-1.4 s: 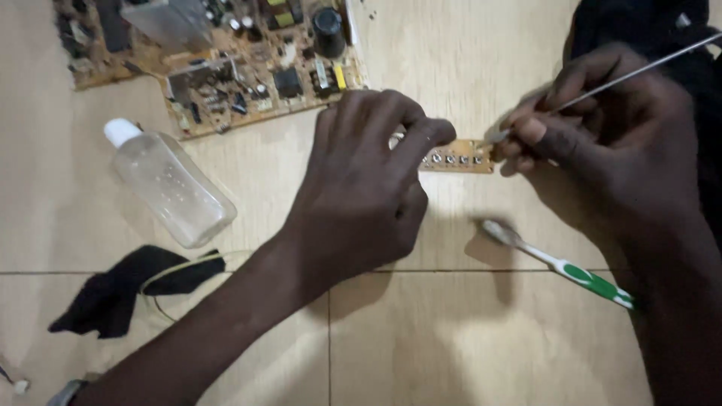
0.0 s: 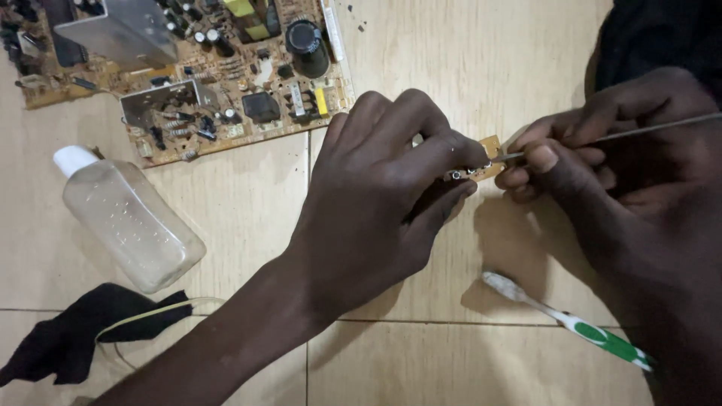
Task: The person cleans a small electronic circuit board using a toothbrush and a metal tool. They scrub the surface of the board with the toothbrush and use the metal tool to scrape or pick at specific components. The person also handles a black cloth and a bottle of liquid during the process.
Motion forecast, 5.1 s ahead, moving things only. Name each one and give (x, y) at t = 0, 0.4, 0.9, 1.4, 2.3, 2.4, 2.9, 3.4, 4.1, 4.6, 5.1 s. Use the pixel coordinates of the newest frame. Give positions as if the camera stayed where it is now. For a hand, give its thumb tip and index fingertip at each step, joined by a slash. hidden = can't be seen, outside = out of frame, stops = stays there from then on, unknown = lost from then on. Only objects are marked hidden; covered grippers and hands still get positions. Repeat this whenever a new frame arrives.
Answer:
small orange circuit board with buttons: (460, 169) (467, 170) (481, 165) (481, 167) (484, 167) (485, 166) (484, 167) (484, 165) (484, 164) (484, 158) (471, 155)
thin metal pick tool: (615, 135) (623, 135) (635, 138) (632, 140) (635, 140) (633, 141) (634, 141) (632, 139) (627, 143) (624, 154) (601, 191)
left hand: (469, 181)/(472, 163) (473, 181)/(474, 162) (474, 179)/(475, 166) (473, 179)/(478, 164) (474, 176)/(476, 166) (474, 176)/(476, 166) (475, 176)/(478, 164) (476, 176)/(479, 160) (474, 173)/(478, 160) (472, 179)/(464, 171) (479, 180)/(450, 169)
right hand: (534, 141)/(592, 136) (527, 133)/(579, 147) (526, 140)/(587, 155) (522, 141)/(587, 162) (513, 139)/(527, 187) (510, 134)/(533, 196) (527, 144)/(581, 161) (530, 151)/(594, 153) (512, 138)/(551, 185) (541, 169)/(521, 186) (500, 166)/(522, 177)

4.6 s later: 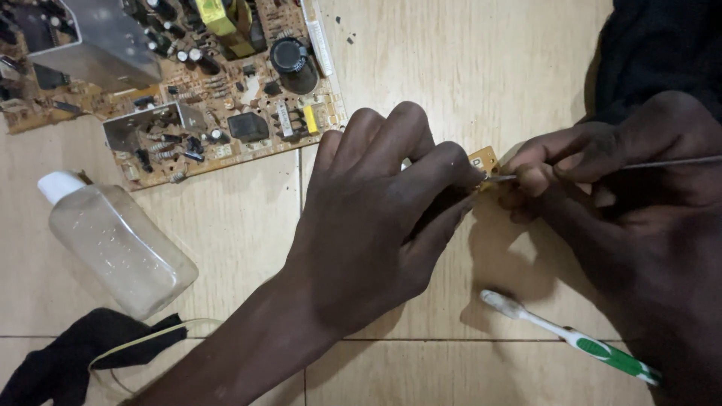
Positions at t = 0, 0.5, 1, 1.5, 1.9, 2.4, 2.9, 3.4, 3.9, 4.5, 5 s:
small orange circuit board with buttons: (481, 175) (467, 171) (464, 170) (465, 170) (464, 179) (446, 207) (451, 199) stops
thin metal pick tool: (627, 166) (605, 211) (608, 207) (603, 211) (603, 218) (641, 201) (621, 221) (603, 215) (604, 217) (603, 218) (597, 212)
left hand: (469, 197)/(460, 188) (476, 197)/(445, 186) (480, 198)/(445, 186) (480, 194)/(444, 186) (478, 198)/(443, 189) (474, 223)/(464, 202) (469, 213)/(474, 192) (464, 208)/(465, 191) (464, 215)/(465, 194) (464, 210)/(465, 192) (467, 210)/(458, 194)
right hand: (541, 179)/(520, 195) (498, 179)/(521, 191) (507, 174)/(540, 188) (506, 177)/(542, 183) (502, 174)/(564, 215) (546, 180)/(621, 189) (500, 188)/(572, 223) (509, 192)/(578, 213) (502, 186)/(574, 220) (502, 183)/(574, 217) (502, 191)/(576, 212)

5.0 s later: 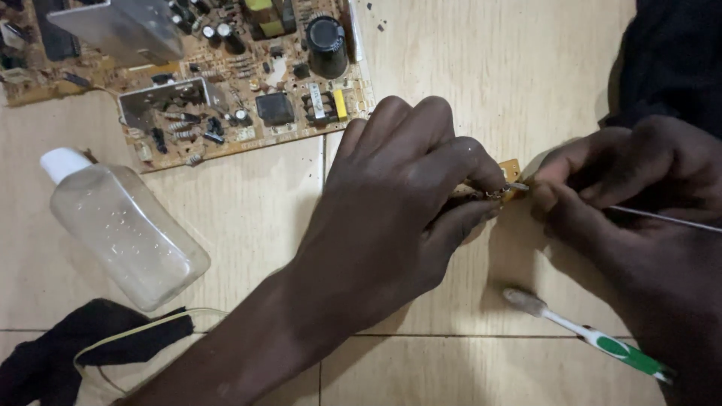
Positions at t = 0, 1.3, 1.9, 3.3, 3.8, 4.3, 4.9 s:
small orange circuit board with buttons: (479, 192) (483, 191) (483, 194) (509, 191) (492, 218) (478, 224) (455, 229)
thin metal pick tool: (627, 210) (618, 236) (623, 241) (692, 190) (672, 200) (635, 171) (606, 186)
left hand: (495, 206)/(491, 188) (500, 207)/(484, 186) (495, 209)/(483, 189) (487, 196)/(482, 194) (480, 220)/(462, 223) (477, 239)/(445, 238) (467, 233)/(461, 231)
right hand: (528, 189)/(606, 210) (528, 193)/(597, 226) (516, 197)/(586, 243) (601, 146)/(657, 170) (612, 170)/(605, 177) (601, 178)/(596, 170) (524, 188)/(591, 180)

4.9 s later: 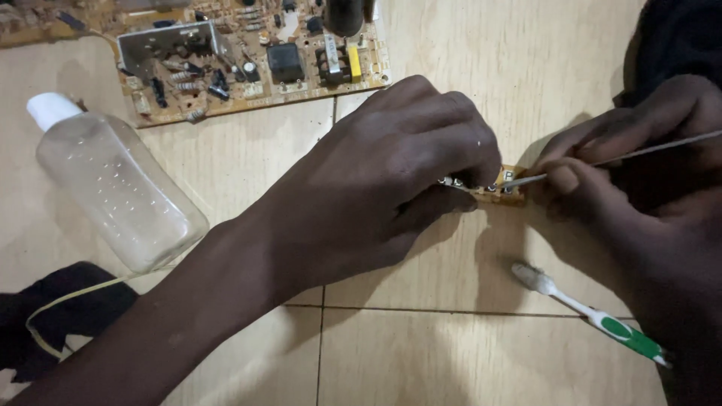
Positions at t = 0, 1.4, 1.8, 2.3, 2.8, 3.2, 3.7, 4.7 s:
thin metal pick tool: (626, 155) (622, 162) (626, 161) (619, 160) (610, 160) (610, 166) (609, 162) (605, 166)
left hand: (490, 191)/(482, 190) (494, 200)/(488, 201) (496, 196)/(485, 199) (498, 198)/(485, 194) (490, 200)/(480, 202) (487, 196)/(480, 202) (491, 195)/(479, 208) (483, 190)/(477, 209)
right hand: (540, 158)/(611, 149) (536, 160)/(559, 186) (546, 157)/(605, 156) (538, 154)/(538, 193) (535, 155)/(535, 180) (537, 163)/(536, 191) (542, 158)/(541, 189) (542, 161)/(539, 198)

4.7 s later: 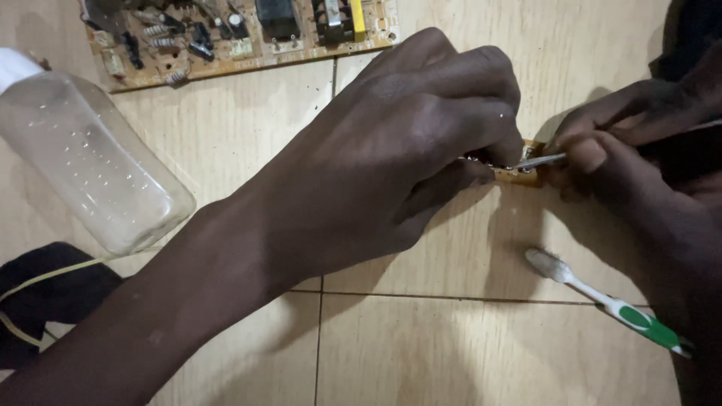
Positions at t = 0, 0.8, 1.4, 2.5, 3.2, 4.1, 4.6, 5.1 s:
small orange circuit board with buttons: (490, 165) (483, 166) (483, 161) (477, 148) (482, 148) (484, 155) (485, 160) (487, 153)
thin metal pick tool: (645, 138) (630, 147) (619, 157) (643, 191) (644, 138) (637, 124) (639, 116) (650, 128)
left hand: (513, 161)/(504, 183) (491, 152)/(485, 186) (496, 175)/(494, 179) (474, 175)/(481, 141) (520, 170)/(501, 136) (468, 173)/(513, 128) (484, 178)/(510, 140) (468, 163)/(529, 135)
right hand: (572, 132)/(564, 174) (559, 137)/(555, 170) (560, 141)/(554, 170) (532, 143)/(543, 190) (578, 141)/(556, 175) (558, 124)/(594, 132) (582, 135)/(540, 148) (579, 124)/(624, 109)

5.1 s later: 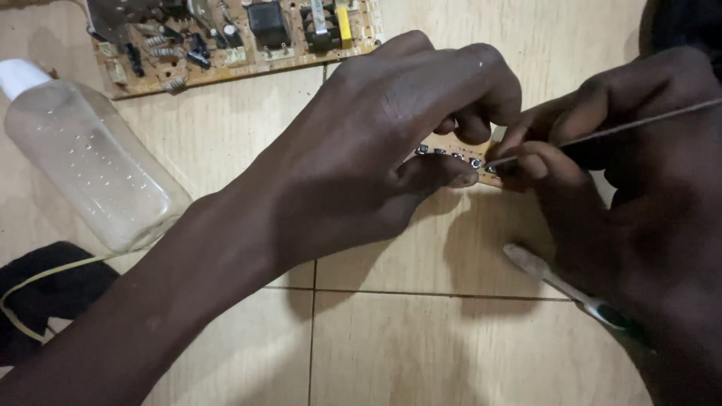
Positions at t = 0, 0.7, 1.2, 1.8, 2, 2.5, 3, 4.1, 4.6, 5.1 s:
small orange circuit board with buttons: (463, 156) (462, 160) (484, 148) (520, 158) (520, 158) (485, 174) (507, 165) (475, 157) (476, 153) (479, 159)
thin metal pick tool: (615, 130) (625, 107) outside outside outside outside outside (683, 79) (687, 81) (653, 100)
left hand: (450, 166)/(497, 138) (423, 164)/(493, 141) (473, 165)/(514, 128) (574, 79)/outside (475, 81)/(524, 23) (394, 194)/(535, 118) (442, 174)/(532, 65) (388, 169)/(442, 149) (405, 192)/(490, 111) (432, 213)/(527, 85)
right hand: (550, 128)/(592, 113) (573, 125)/(600, 108) (645, 63)/(658, 75) (670, 51)/(670, 68) (655, 64)/(651, 81) (691, 80)/(677, 80) (682, 79)/(665, 77) (504, 149)/(543, 126) (506, 153)/(535, 134) (510, 151)/(550, 135)

